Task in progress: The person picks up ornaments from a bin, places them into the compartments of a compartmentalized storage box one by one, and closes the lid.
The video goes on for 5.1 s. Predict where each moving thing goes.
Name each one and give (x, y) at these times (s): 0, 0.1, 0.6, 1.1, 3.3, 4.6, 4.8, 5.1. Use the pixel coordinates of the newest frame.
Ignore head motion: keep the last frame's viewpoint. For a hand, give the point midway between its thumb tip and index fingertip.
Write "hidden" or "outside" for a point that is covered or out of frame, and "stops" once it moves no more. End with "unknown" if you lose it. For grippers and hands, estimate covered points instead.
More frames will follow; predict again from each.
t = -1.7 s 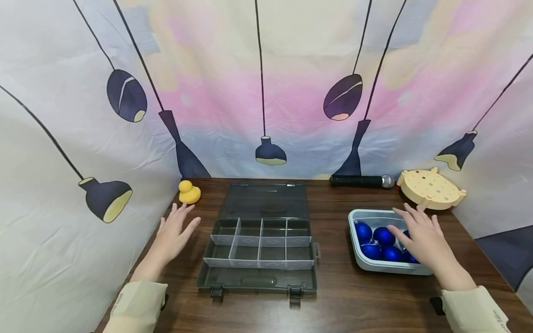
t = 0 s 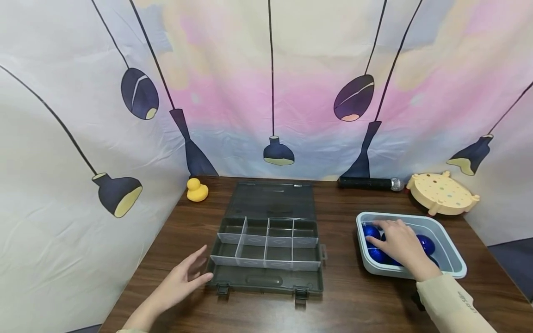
blue ball ornament: (371, 233) (370, 233) (371, 234) (373, 222) (307, 229) stops
blue ball ornament: (377, 255) (377, 255) (377, 255) (377, 255) (377, 255) (377, 255) (385, 241) (384, 240)
right hand: (364, 232) (364, 232) (364, 231) (367, 220) (296, 227) (365, 231) (374, 234) (372, 238)

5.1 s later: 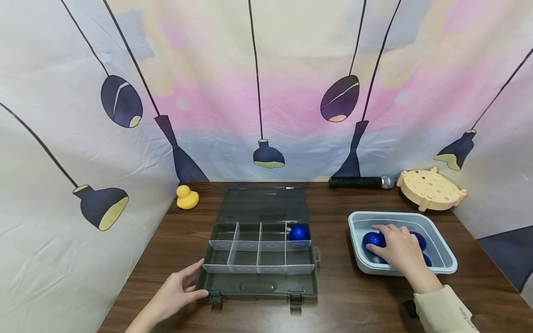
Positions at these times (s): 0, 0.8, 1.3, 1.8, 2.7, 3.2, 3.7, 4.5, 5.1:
blue ball ornament: (373, 241) (373, 241) (369, 224) (353, 218) (317, 223) (296, 225) (281, 225) (275, 230) (271, 235)
right hand: (365, 237) (368, 240) (366, 224) (350, 218) (311, 222) (290, 225) (275, 226) (267, 230) (270, 233)

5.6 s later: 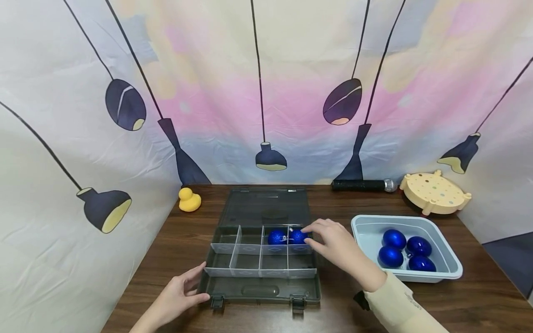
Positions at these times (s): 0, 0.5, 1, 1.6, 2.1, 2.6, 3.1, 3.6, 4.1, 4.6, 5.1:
blue ball ornament: (391, 257) (390, 256) (389, 255) (390, 255) (388, 252) (378, 226) (359, 213) (321, 220) (301, 223) (272, 227) (255, 230)
right hand: (298, 237) (347, 242) (374, 250) (381, 255) (381, 253) (373, 228) (352, 214) (314, 220) (291, 223) (262, 228) (244, 232)

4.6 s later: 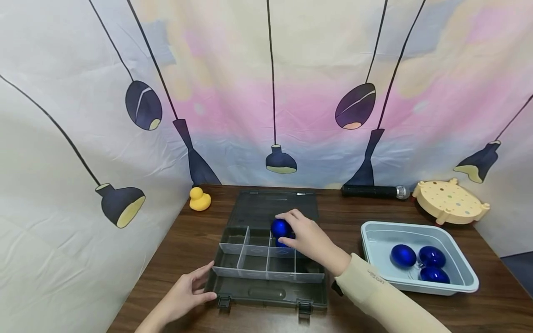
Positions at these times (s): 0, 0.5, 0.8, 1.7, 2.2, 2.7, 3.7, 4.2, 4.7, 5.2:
blue ball ornament: (281, 228) (263, 231) (259, 232) (258, 240) stops
blue ball ornament: (403, 256) (403, 256) (403, 256) (403, 256) (403, 256) (403, 256) (403, 256) (403, 256) (399, 252) (394, 244)
right hand: (270, 229) (252, 232) (248, 233) (249, 243) (260, 242) (289, 240) (368, 244) (389, 246) (397, 253) (390, 245)

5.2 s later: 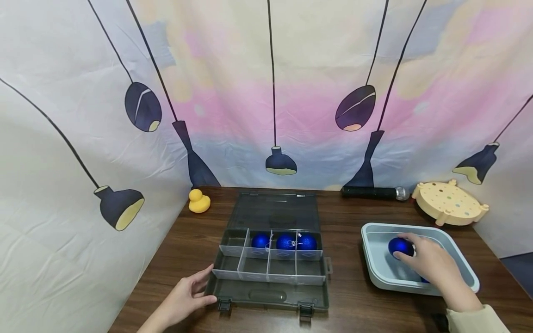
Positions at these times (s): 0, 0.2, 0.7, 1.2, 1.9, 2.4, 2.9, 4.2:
blue ball ornament: (401, 248) (397, 242) (384, 230) (354, 223) (324, 235) (308, 232) (293, 230) (250, 233)
right hand: (391, 247) (386, 240) (372, 226) (346, 220) (313, 234) (297, 232) (281, 229) (237, 233)

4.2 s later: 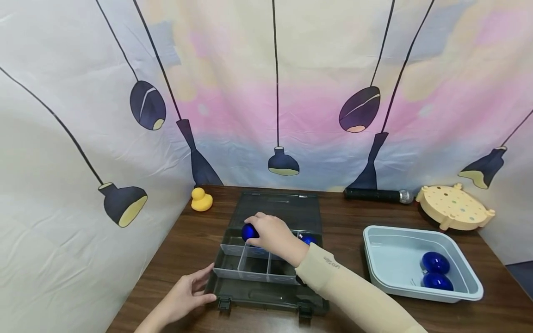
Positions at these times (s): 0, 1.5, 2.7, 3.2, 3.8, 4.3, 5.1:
blue ball ornament: (251, 233) (235, 239) stops
right hand: (238, 233) (226, 237) (274, 235) (342, 243) (415, 252) (426, 257) (424, 261)

